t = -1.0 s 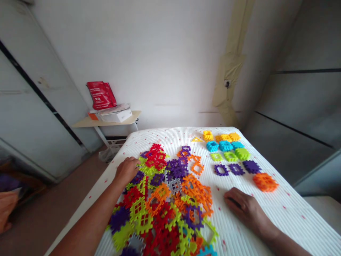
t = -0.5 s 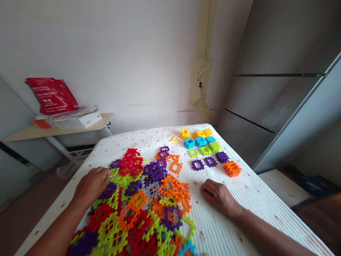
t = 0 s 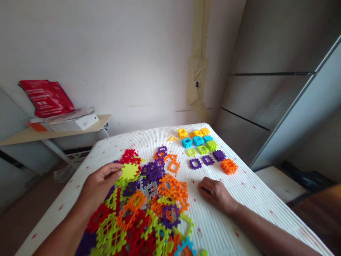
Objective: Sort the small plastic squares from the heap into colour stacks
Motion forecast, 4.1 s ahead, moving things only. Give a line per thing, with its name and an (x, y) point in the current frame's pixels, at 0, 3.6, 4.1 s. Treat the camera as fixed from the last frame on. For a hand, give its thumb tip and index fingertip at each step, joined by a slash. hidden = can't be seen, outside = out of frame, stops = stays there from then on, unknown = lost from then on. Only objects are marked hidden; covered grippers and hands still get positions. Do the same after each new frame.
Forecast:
solid lime green square: (129, 171) (213, 143) (210, 145)
left hand: (123, 171)/(123, 167) (73, 201)/(74, 198) (116, 184)/(114, 178)
right hand: (201, 188)/(200, 193) (212, 144)/(216, 141) (191, 178)/(190, 176)

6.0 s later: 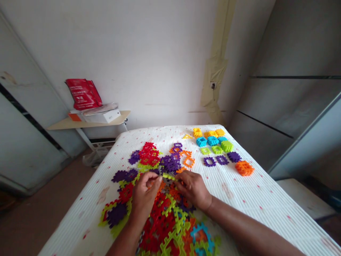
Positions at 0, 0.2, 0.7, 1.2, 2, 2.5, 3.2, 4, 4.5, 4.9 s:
lime green triangle: (168, 176) (168, 177) (168, 178) (167, 187) (196, 149) (191, 151) stops
left hand: (162, 178)/(159, 179) (164, 179)/(164, 185) (165, 181)/(163, 183) (164, 183)/(161, 188) (159, 178)/(159, 178) (158, 178)/(159, 178) (159, 178)/(160, 179) (159, 178)/(160, 179) (131, 174)/(133, 173) (127, 180)/(130, 176)
right hand: (176, 182)/(176, 184) (177, 185)/(175, 186) (172, 195)/(169, 194) (176, 186)/(171, 182) (202, 150)/(200, 151) (197, 154)/(195, 155) (196, 159)/(194, 160) (197, 152)/(196, 153) (196, 175)/(198, 180) (202, 184)/(201, 186)

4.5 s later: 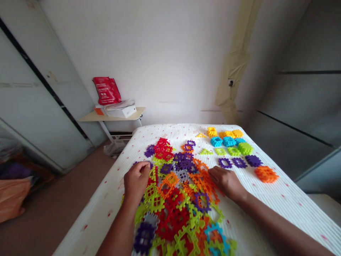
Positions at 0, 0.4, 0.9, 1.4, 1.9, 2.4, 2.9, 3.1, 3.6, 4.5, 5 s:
lime green triangle: (153, 175) (153, 175) (153, 175) (155, 173) (156, 172) (159, 162) (165, 166) (163, 165) (171, 168) (205, 150) (205, 151)
left hand: (148, 166)/(150, 165) (143, 171)/(146, 168) (156, 174)/(149, 173) (156, 174)/(153, 173) (157, 174)/(154, 172) (154, 168)/(155, 161) (159, 170)/(162, 162) (161, 169)/(159, 162) (167, 172)/(164, 165) (165, 169)/(159, 157) (164, 169)/(159, 158)
right hand: (211, 174)/(212, 179) (217, 184)/(215, 186) (216, 182)/(217, 187) (216, 182)/(217, 188) (216, 181)/(218, 188) (217, 182)/(218, 188) (216, 182)/(217, 187) (217, 181)/(216, 185) (182, 176)/(179, 173) (208, 151)/(206, 149) (209, 153)/(207, 151)

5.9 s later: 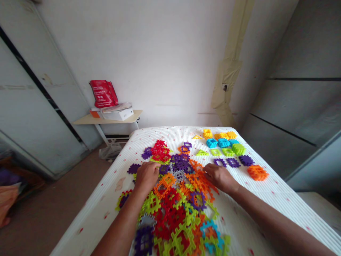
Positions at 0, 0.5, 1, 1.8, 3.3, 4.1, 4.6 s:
lime green square frame: hidden (165, 161) (170, 162) (180, 172) (230, 150) stops
left hand: (156, 168)/(161, 166) (159, 165)/(164, 163) (165, 163)/(165, 161) (177, 174)/(173, 171) (175, 174)/(172, 172) (164, 169)/(164, 167) (151, 164)/(152, 159)
right hand: (205, 172)/(205, 176) (210, 181)/(210, 186) (210, 181)/(212, 186) (197, 181)/(193, 172) (229, 153)/(229, 151) (226, 154)/(224, 155) (215, 184)/(212, 184)

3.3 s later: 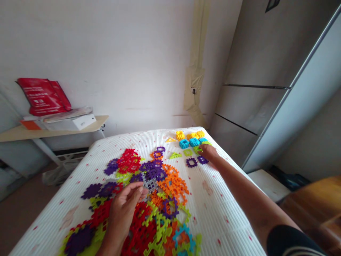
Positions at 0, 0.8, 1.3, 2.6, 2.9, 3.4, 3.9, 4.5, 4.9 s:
lime green window square: hidden hidden (120, 179) (123, 177) (138, 191) (153, 195) (156, 194) (163, 180) (188, 151)
left hand: (142, 187)/(141, 184) (128, 185)/(129, 182) (116, 180)/(118, 174) (126, 181)/(123, 165) (141, 192)/(139, 183) (146, 188)/(143, 185) (150, 189)/(147, 186) (146, 190)/(142, 186) (141, 191)/(138, 187)
right hand: (199, 152)/(199, 149) (196, 154)/(194, 154) (186, 186)/(184, 186) (186, 184)/(186, 187) (186, 184)/(188, 189) (185, 181)/(184, 183) (157, 207)/(160, 188) (166, 188)/(168, 176) (188, 154)/(192, 153)

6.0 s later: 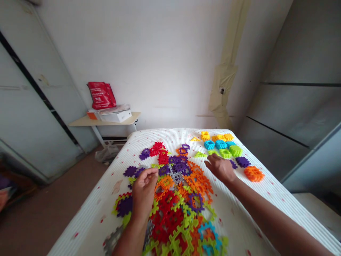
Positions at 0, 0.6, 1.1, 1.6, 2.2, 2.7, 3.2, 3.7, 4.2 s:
small lime green piece: hidden (169, 153) (169, 153) (169, 153) (167, 153) (170, 152) (173, 145) (169, 155) (169, 155)
left hand: (158, 173)/(157, 171) (168, 152)/(169, 150) (164, 155)/(162, 151) (166, 156)/(165, 152) (165, 155)/(162, 151) (168, 151)/(164, 151) (168, 148)/(170, 147) (164, 155)/(167, 153) (168, 155)/(165, 151)
right hand: (207, 161)/(209, 163) (212, 183)/(215, 189) stops

